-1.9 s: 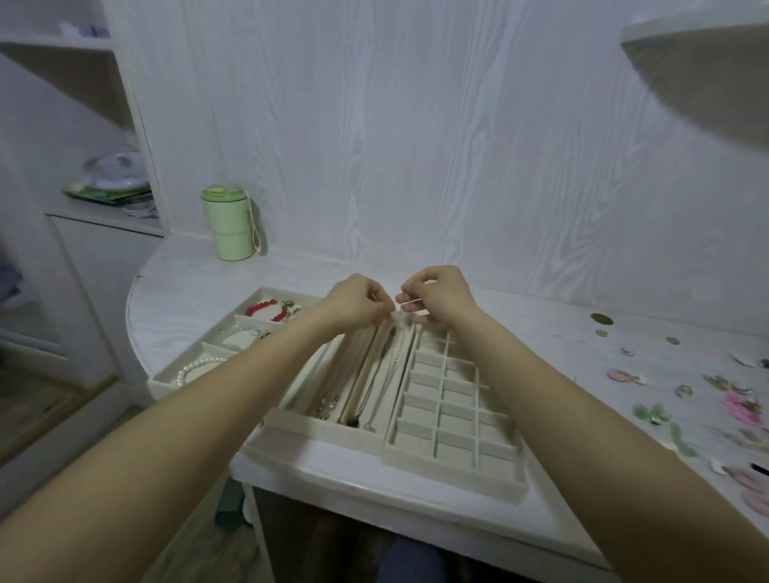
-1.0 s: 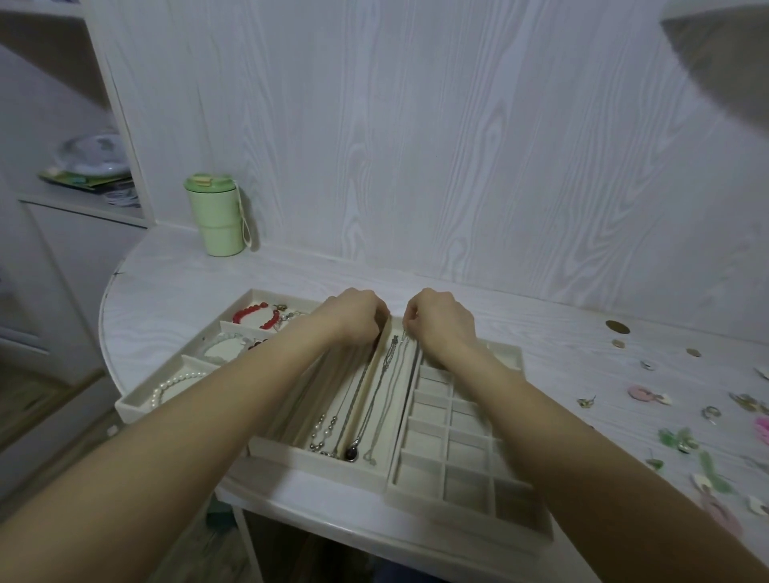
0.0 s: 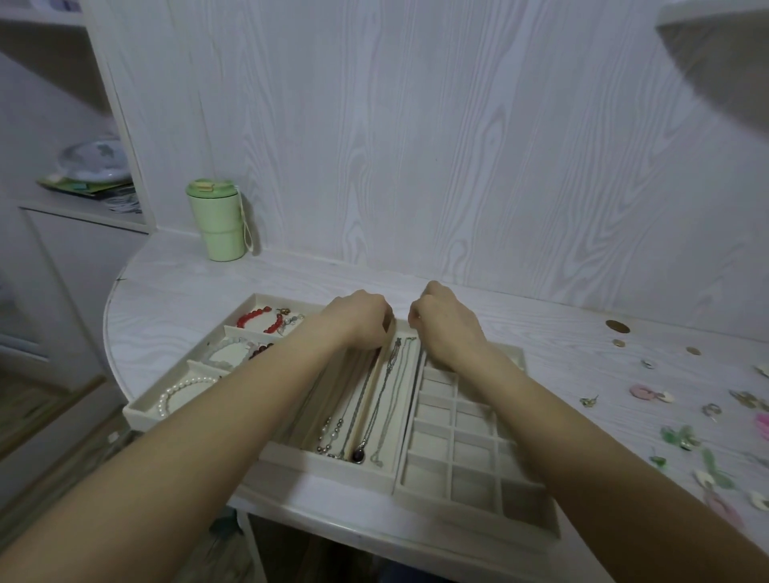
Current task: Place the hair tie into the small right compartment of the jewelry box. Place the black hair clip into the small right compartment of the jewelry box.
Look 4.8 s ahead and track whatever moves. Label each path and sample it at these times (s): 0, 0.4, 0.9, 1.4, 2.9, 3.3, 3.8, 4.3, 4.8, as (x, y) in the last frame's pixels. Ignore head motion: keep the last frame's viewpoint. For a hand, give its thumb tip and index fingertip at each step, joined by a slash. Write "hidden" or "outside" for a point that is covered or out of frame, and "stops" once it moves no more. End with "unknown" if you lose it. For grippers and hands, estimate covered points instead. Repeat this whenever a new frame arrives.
black hair clip with patterned ornament: hidden outside outside outside outside outside outside outside (759, 407)
left hand: (366, 328)/(384, 331) (378, 322)/(397, 301) (486, 323)/(506, 318) (736, 416)/(765, 405) outside/(759, 443) outside/(768, 438) outside outside (755, 386)/(761, 394)
right hand: (432, 319)/(422, 317) (430, 332)/(414, 325) (602, 337)/(567, 323) outside outside outside outside outside (758, 393)/(744, 387)

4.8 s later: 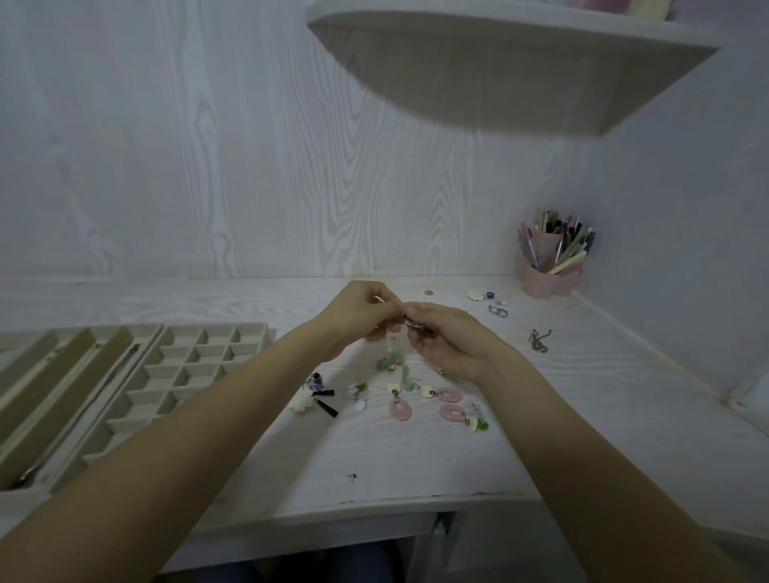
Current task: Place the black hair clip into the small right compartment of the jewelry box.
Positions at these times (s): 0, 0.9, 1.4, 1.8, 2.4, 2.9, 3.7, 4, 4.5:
small silver hair tie: hidden (258, 323) (103, 398) (62, 470) (64, 493) (84, 483) hidden hidden hidden
black hair clip with patterned ornament: (412, 322) (302, 343) hidden hidden hidden hidden hidden hidden hidden
left hand: (400, 306)/(402, 312) (261, 307)/(269, 326) (86, 394)/(82, 402) (71, 422)/(58, 439) (80, 466)/(88, 470) (85, 479)/(99, 476) (30, 468)/(101, 463) (8, 467)/(101, 471) (32, 462)/(105, 468)
right hand: (403, 311)/(394, 309) (273, 322)/(274, 333) (150, 385)/(152, 397) (98, 447)/(125, 452) (87, 463)/(117, 468) (112, 457)/(106, 469) (108, 444)/(93, 479) (113, 439)/(95, 474) (114, 445)/(104, 472)

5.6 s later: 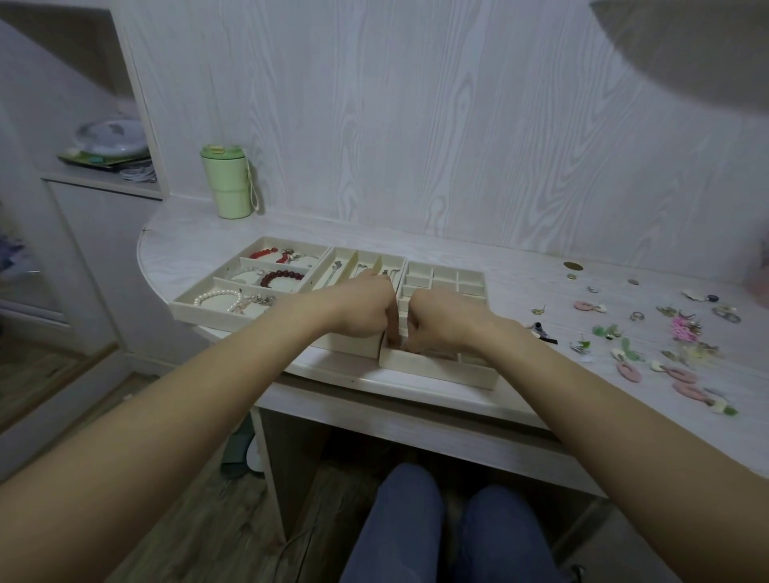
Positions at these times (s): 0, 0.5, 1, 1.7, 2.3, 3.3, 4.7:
black hair clip with patterned ornament: hidden hidden (440, 319) (436, 294) (437, 278) (451, 291) (445, 349)
left hand: (367, 312)/(403, 339) (368, 318)/(405, 344) (373, 317)/(411, 344) (433, 287)/(428, 291) (422, 266)/(426, 275) (442, 276)/(442, 287) (437, 343)/(436, 340)
right hand: (395, 342)/(424, 339) (411, 342)/(418, 346) (426, 310)/(414, 319) (439, 298)/(425, 293) (455, 288)/(446, 295) (457, 289)/(451, 295) (457, 343)/(452, 346)

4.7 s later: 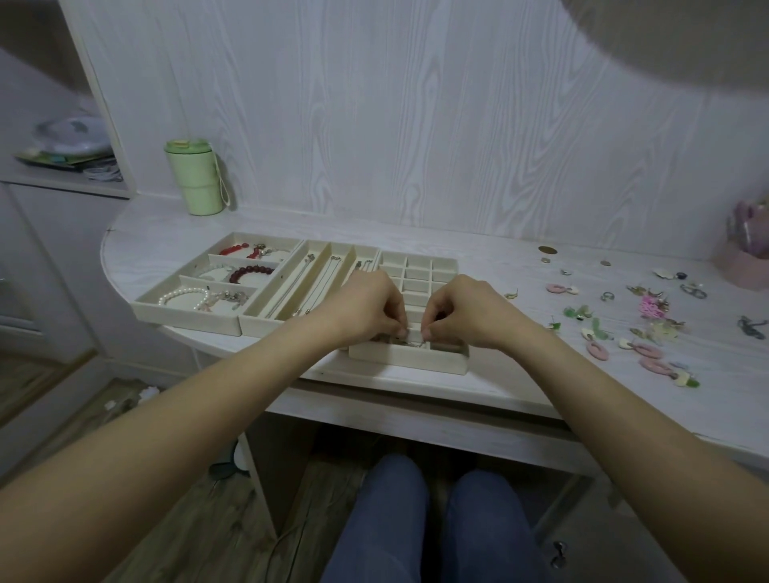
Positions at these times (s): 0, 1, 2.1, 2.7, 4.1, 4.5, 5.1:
left hand: (406, 331)/(406, 328) (401, 329)/(403, 331) (381, 312)/(400, 325) (379, 311)/(406, 329) (401, 315)/(399, 315) (400, 324)/(393, 331) (389, 318)/(410, 329)
right hand: (427, 330)/(421, 333) (422, 328)/(414, 329) (429, 323)/(405, 333) (420, 333)/(410, 338) (425, 326)/(415, 339) (434, 329)/(412, 343) (437, 321)/(408, 336)

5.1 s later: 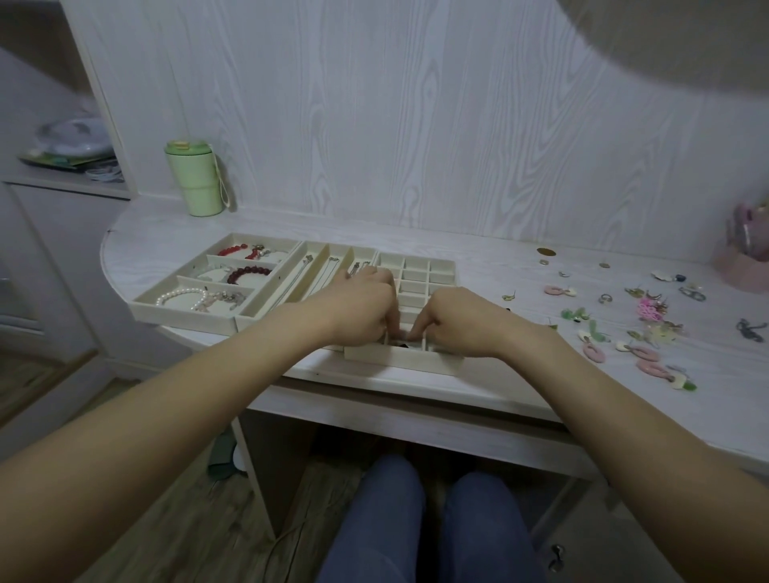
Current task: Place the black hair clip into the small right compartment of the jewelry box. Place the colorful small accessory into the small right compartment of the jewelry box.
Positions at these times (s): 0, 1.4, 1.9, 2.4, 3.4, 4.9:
blue-white accessory with black tassels: (511, 318) (511, 318) (511, 318) (517, 309) (479, 271) (436, 251)
left hand: (385, 319)/(406, 330) (420, 299)/(438, 309) (489, 298)/(488, 303) (515, 304)/(506, 296) (477, 265)/(470, 272) (421, 257)/(419, 262)
right hand: (433, 323)/(404, 337) (495, 293)/(466, 287) (520, 306)/(507, 293) (514, 302)/(523, 298) (483, 265)/(473, 269) (442, 257)/(448, 244)

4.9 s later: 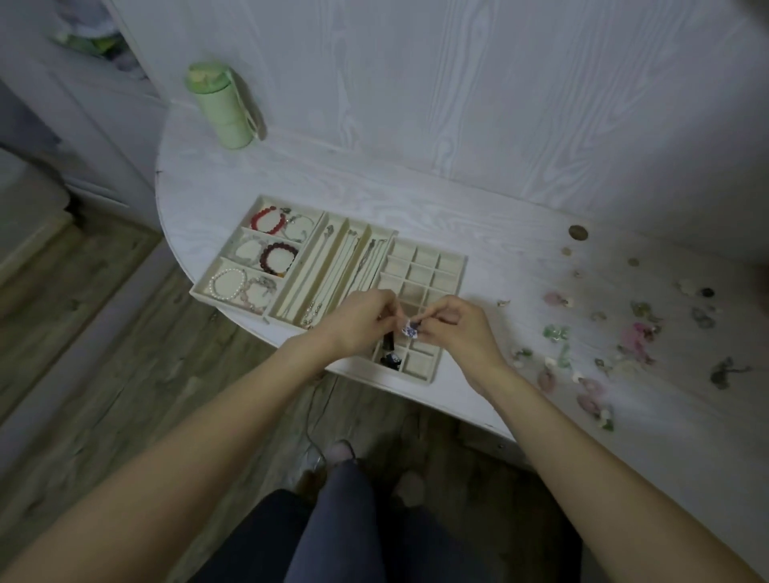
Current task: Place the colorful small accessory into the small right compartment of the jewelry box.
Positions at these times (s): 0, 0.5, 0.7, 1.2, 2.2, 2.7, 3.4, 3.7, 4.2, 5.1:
blue-white accessory with black tassels: (408, 329) (397, 353) (396, 348) (392, 353) stops
left hand: (401, 319)/(399, 321) (386, 348)/(383, 347) (384, 347)/(386, 349) (383, 353)/(382, 347) (385, 340)/(379, 349) (365, 354)/(382, 343) (369, 367)/(381, 350) (367, 366)/(380, 349) (362, 364)/(388, 338) (364, 365)/(382, 344)
right hand: (418, 323)/(422, 320) (406, 354)/(407, 350) (403, 352)/(399, 353) (399, 355)/(392, 356) (402, 349)/(396, 349) (408, 350)/(393, 342) (413, 346)/(397, 344) (419, 352)/(402, 343) (407, 354)/(390, 348) (411, 355)/(389, 350)

